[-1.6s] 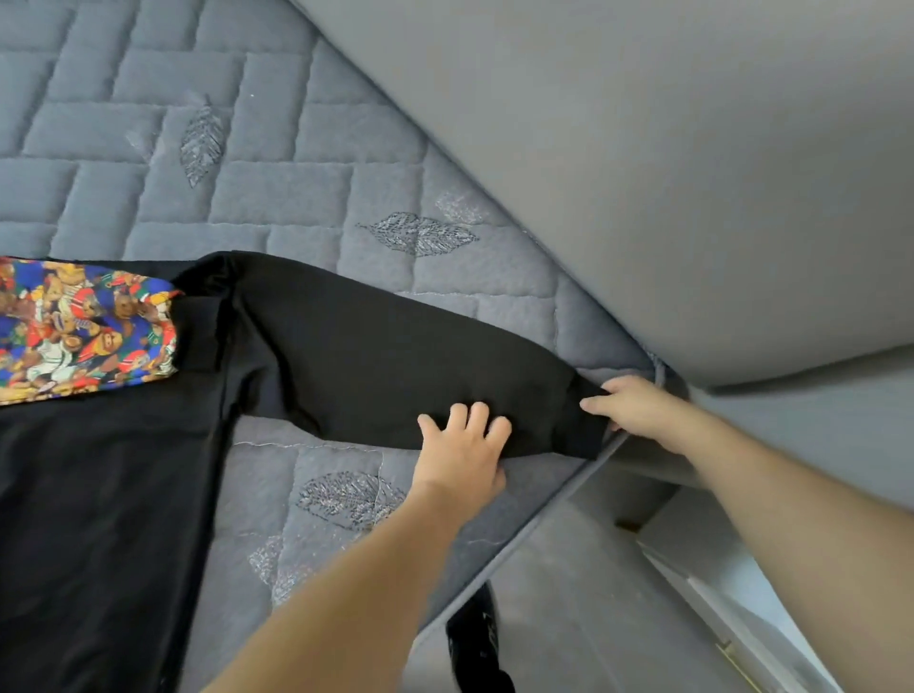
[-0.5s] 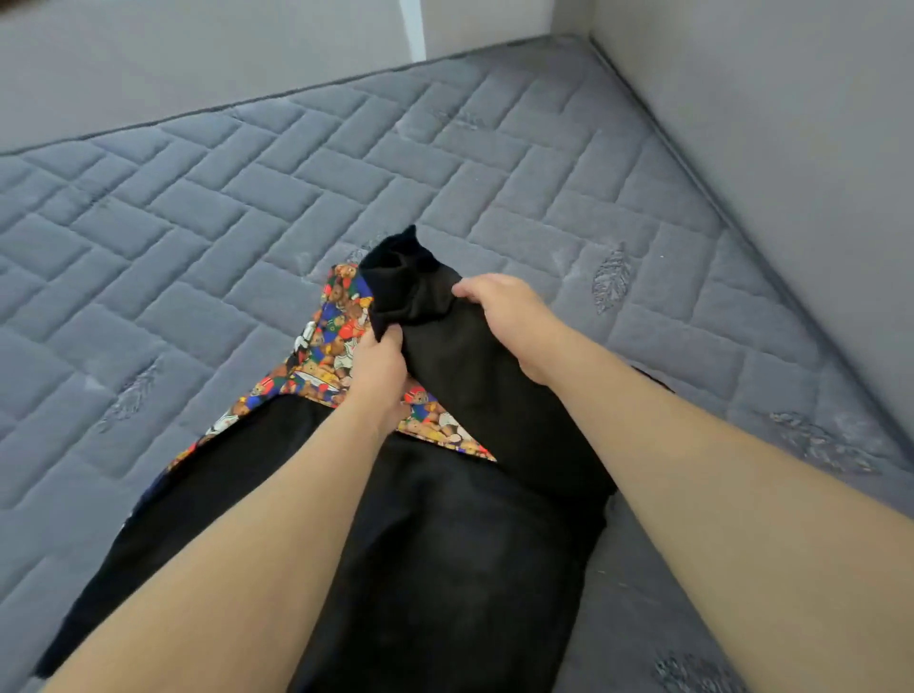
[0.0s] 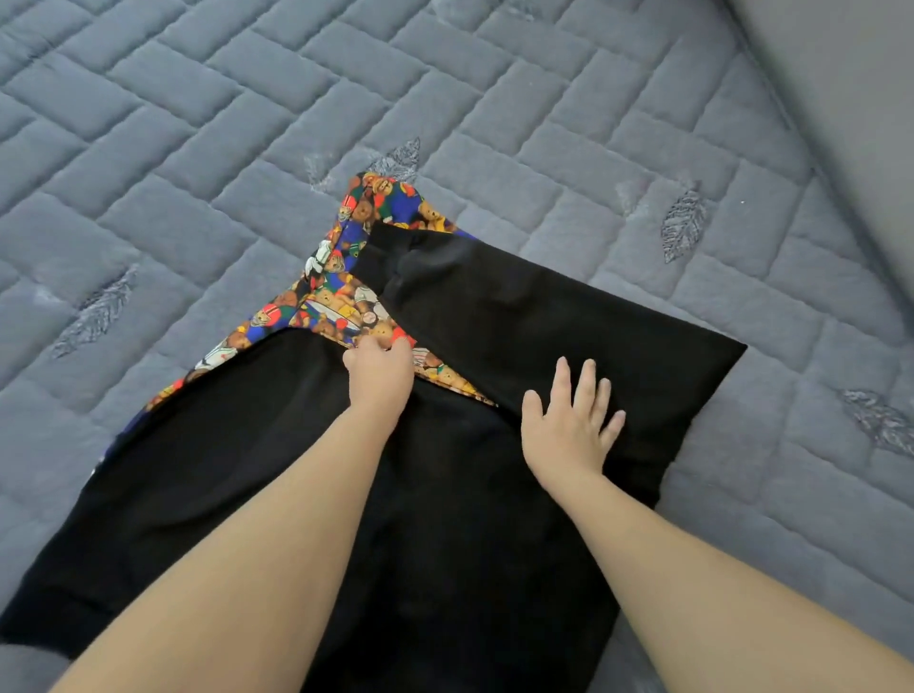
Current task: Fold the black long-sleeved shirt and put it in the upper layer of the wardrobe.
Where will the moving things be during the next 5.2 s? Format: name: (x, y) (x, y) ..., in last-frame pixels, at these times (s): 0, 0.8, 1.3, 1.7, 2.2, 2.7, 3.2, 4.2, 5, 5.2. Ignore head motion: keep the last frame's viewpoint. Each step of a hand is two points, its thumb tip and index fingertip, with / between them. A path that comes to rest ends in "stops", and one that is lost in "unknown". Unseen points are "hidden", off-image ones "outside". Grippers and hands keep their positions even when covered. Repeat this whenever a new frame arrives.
black long-sleeved shirt with teddy bear print: (443, 457) (418, 463) (404, 478) (370, 509) (406, 476) (483, 380) (471, 374) (497, 365) (479, 359) (479, 360)
left hand: (401, 337)/(390, 343) (355, 521)/(357, 463) (125, 581)/(59, 539) (77, 568)/(65, 567) (178, 431)/(135, 432) (334, 153)/(331, 184) (437, 315)/(401, 279) (458, 249)/(456, 219) (341, 252)/(305, 229) (344, 261)/(303, 241)
right hand: (533, 392)/(566, 359) (450, 520)/(485, 459) outside/(270, 590) outside/(258, 635) (420, 608)/(416, 596) (550, 256)/(550, 249) (616, 346)/(648, 369) (639, 289)/(656, 276) (534, 313)/(562, 278) (535, 314)/(564, 281)

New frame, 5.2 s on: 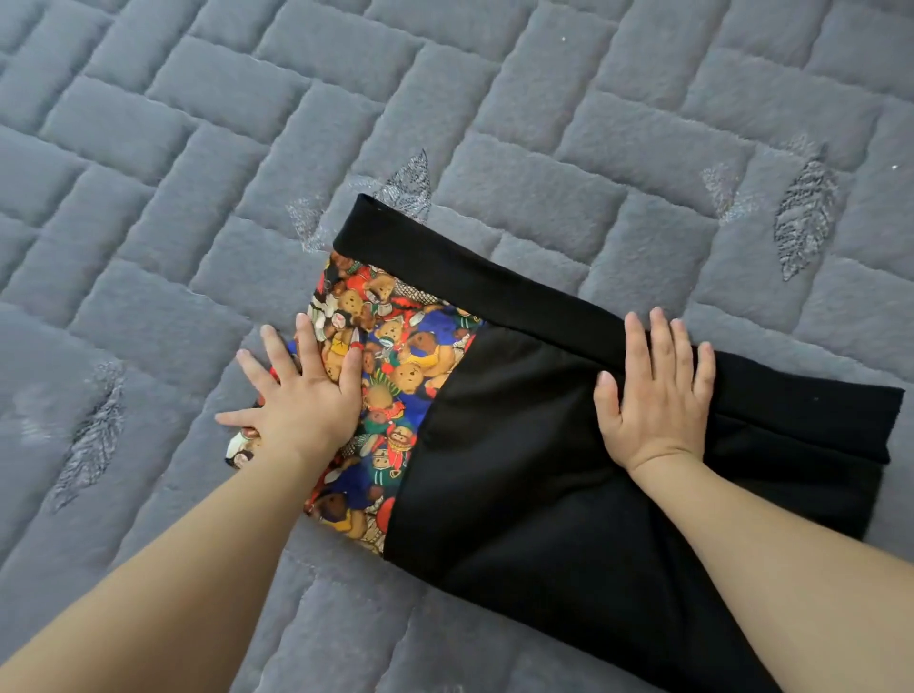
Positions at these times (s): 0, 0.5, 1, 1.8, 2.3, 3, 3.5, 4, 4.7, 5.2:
black long-sleeved shirt with teddy bear print: (543, 450) (478, 456) (451, 441) (440, 439) (467, 459) outside hidden outside outside outside
left hand: (354, 343)/(302, 316) (344, 360)/(302, 327) (320, 379)/(292, 356) (271, 451)/(278, 444) (262, 443)/(280, 439) outside unknown
right hand: (607, 375)/(640, 323) (340, 253)/(400, 236) (348, 254)/(402, 259) (352, 252)/(405, 255) (343, 269)/(402, 236) outside unknown

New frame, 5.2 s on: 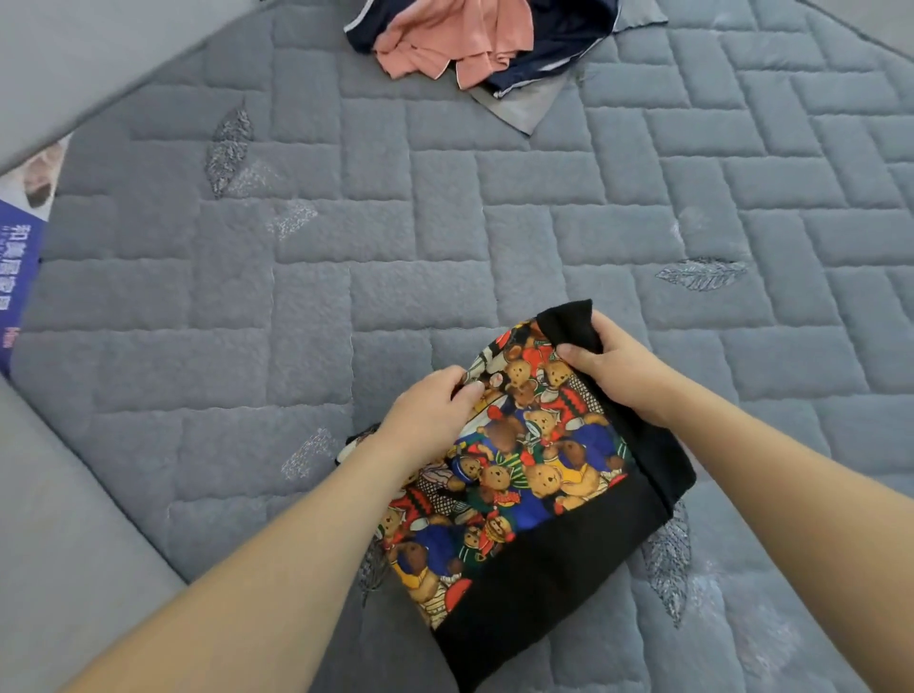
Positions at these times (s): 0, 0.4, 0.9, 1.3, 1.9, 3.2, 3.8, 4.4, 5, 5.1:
left hand: (478, 381)/(466, 401) (486, 377)/(470, 380) (500, 370)/(475, 381) (477, 470)/(455, 410) (426, 451)/(414, 436) unknown
right hand: (551, 345)/(552, 328) (560, 387)/(570, 406) (587, 420)/(608, 428) (516, 383)/(534, 335) (530, 380)/(533, 336) unknown

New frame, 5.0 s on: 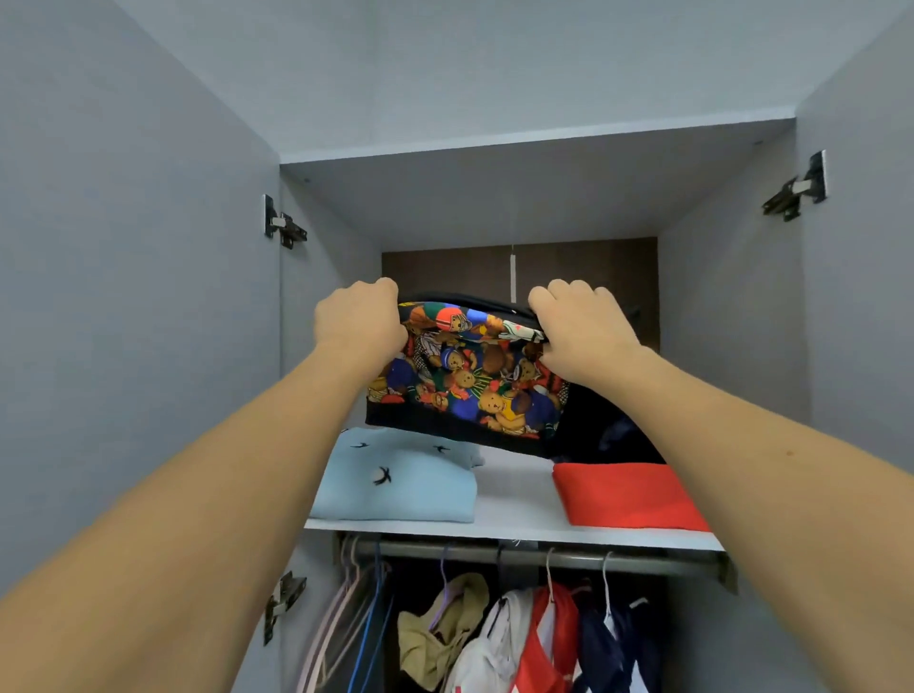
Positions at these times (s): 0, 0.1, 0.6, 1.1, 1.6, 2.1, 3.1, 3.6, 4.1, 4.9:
black long-sleeved shirt with teddy bear print: (478, 376) (479, 377) (453, 359) (425, 403) (436, 411) (432, 428) (417, 412) (417, 412) (417, 412) hidden
left hand: (388, 316)/(382, 305) (391, 320)/(384, 310) (394, 322)/(389, 314) (365, 435)/(358, 434) (426, 395)/(415, 386) (424, 420)/(410, 413) (442, 365)/(439, 344) (538, 391)/(534, 360) (647, 406)/(647, 356) unknown
right hand: (539, 341)/(535, 309) (534, 343)/(529, 318) (490, 343)/(489, 327) (451, 443)/(449, 434) (444, 393)/(452, 383) (441, 417)/(447, 406) (492, 385)/(502, 358) (611, 421)/(618, 391) (808, 461)/(812, 386) unknown

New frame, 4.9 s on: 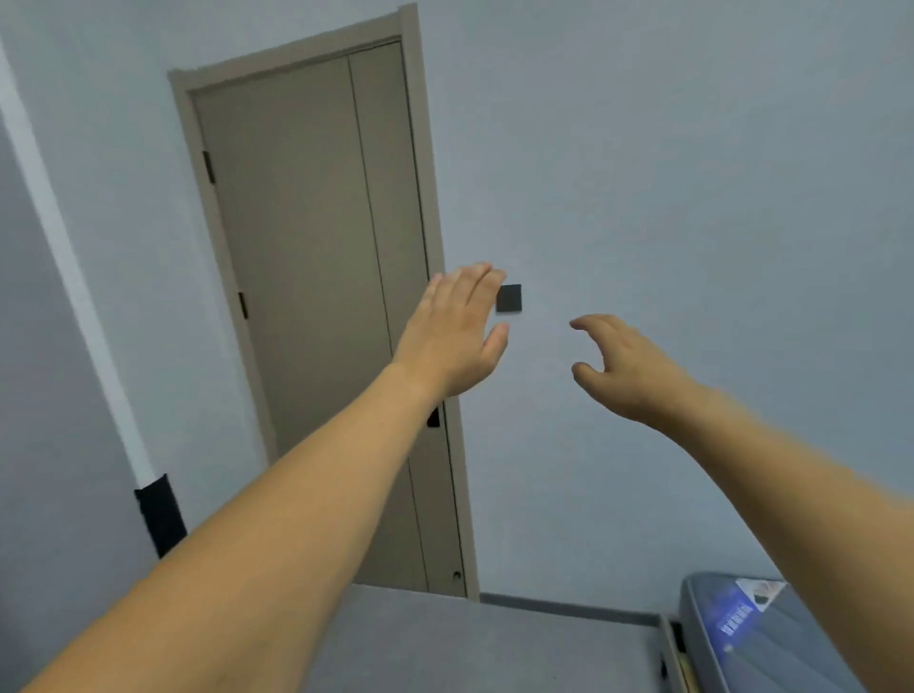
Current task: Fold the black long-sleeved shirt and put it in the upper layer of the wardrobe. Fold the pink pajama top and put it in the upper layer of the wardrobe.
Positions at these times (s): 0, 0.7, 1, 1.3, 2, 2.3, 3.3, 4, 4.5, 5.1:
left hand: (501, 320)/(497, 268) (799, 365)/(804, 337) outside outside outside outside outside outside outside outside
right hand: (577, 362)/(573, 319) (886, 402)/(889, 375) outside outside outside outside outside outside outside outside

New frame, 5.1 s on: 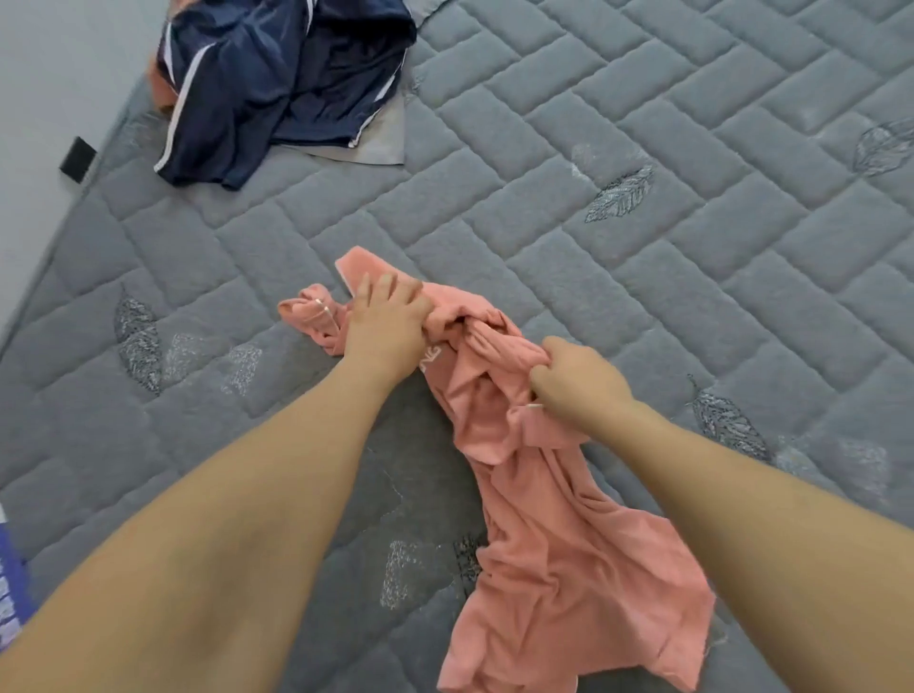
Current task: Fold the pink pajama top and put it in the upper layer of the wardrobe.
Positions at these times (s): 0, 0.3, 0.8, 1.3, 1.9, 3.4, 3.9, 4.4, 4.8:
pink pajama top: (514, 457) (513, 411) (719, 405) (895, 379) (850, 378) (769, 324) (782, 375) (787, 393) (890, 435)
left hand: (419, 322)/(425, 306) (447, 221)/(426, 252) outside/(882, 234) outside/(891, 204) (539, 334)/(529, 319) (418, 350)/(401, 307) (667, 451)/(633, 443) (579, 430)/(572, 442) (732, 472)/(727, 503)
right hand: (547, 372)/(553, 373) (695, 341)/(679, 343) outside outside (757, 404)/(748, 403) (605, 306)/(607, 285) (800, 446)/(797, 468) (858, 517)/(830, 525) outside

